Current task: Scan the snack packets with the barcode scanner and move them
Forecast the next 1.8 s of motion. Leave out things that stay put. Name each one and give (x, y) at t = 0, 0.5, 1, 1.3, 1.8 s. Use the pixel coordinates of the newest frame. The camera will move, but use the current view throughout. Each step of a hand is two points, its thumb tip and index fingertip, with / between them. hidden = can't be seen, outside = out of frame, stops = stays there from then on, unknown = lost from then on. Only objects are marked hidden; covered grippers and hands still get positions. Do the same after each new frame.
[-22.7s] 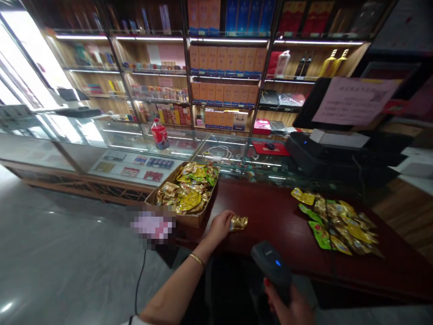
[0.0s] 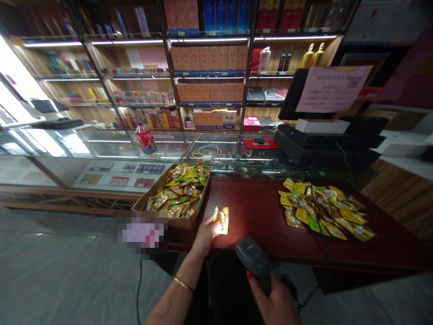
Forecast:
black handheld barcode scanner: (254, 258) (241, 248) (239, 247) (240, 249) (240, 252)
right hand: (251, 271)/(249, 268) (238, 258)/(236, 256) (237, 257)/(235, 254) (238, 259)/(235, 257) (238, 264)/(236, 257)

